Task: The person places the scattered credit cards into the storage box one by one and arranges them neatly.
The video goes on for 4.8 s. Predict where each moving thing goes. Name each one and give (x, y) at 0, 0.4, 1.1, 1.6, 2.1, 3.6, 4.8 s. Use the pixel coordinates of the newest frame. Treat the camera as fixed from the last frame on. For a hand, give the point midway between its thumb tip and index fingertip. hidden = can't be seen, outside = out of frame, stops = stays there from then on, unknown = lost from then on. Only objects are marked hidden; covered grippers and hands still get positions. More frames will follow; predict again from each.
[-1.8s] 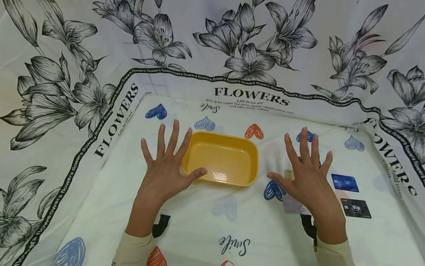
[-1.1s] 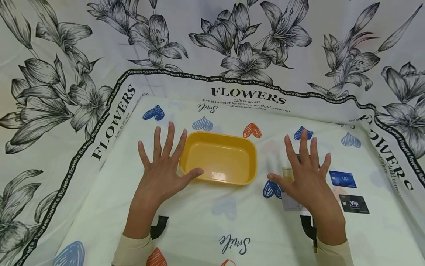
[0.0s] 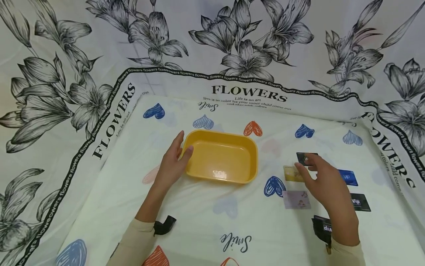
gold card: (295, 174) (295, 174) (290, 175) (285, 168) (253, 141) (203, 151) (204, 153)
right hand: (297, 160) (307, 173) (298, 173) (295, 165) (264, 139) (208, 153) (238, 144)

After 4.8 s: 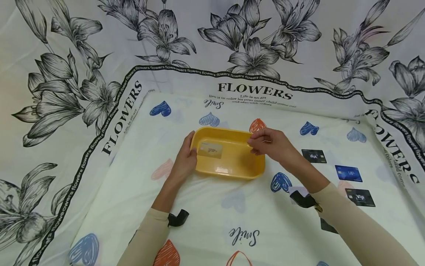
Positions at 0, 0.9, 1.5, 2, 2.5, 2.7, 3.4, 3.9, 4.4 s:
black VIP card: (314, 156) (314, 156) (314, 156) (310, 157) (308, 149) (302, 145) (255, 144) (241, 150) (238, 154)
right hand: (246, 141) (328, 148) (318, 155) (316, 155) (317, 147) (311, 143) (261, 137) (242, 144) (241, 152)

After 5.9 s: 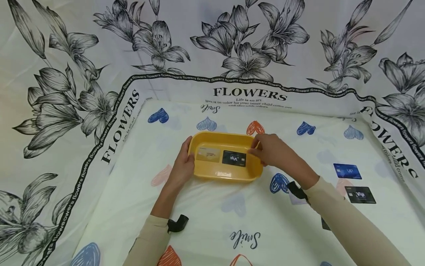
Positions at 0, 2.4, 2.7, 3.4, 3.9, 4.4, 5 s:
blue VIP card: (347, 171) (333, 165) (311, 155) (238, 157) (215, 165) (208, 168) (207, 168)
right hand: (248, 152) (343, 162) (320, 152) (242, 148) (218, 159) (213, 165) (211, 165)

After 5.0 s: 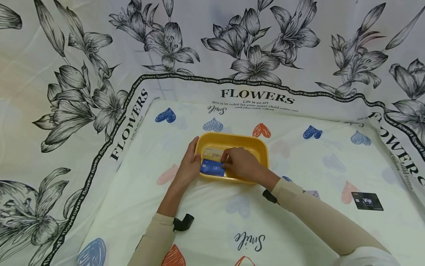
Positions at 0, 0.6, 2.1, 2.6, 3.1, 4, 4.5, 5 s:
black VIP card: (367, 201) (367, 201) hidden hidden hidden (293, 161) (255, 163) (244, 171)
right hand: (217, 165) (222, 157) unknown

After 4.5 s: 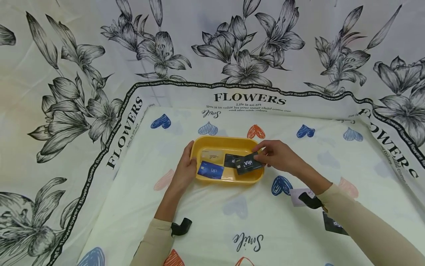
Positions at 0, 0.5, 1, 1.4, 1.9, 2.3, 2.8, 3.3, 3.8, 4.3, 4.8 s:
black VIP card: (249, 163) (239, 172) (234, 174) stops
lilac card: (301, 197) (301, 197) (301, 197) (301, 197) (301, 197) (301, 197) (305, 197) (302, 195) (304, 186) (290, 165) (244, 148)
right hand: (251, 156) (239, 166) (237, 172) (246, 162) (300, 169) (320, 190) (309, 192) (305, 189) (306, 178) (293, 156) (247, 141)

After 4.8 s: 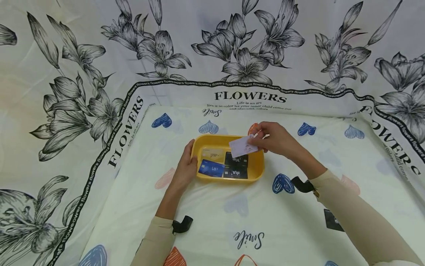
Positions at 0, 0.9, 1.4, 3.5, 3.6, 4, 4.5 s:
lilac card: (244, 146) (214, 151) (211, 155) stops
black VIP card: (333, 221) (333, 221) (333, 221) (341, 218) (341, 218) (336, 212) (329, 192)
right hand: (247, 140) (216, 147) (213, 149) (345, 217) (345, 217) (341, 206) (332, 187)

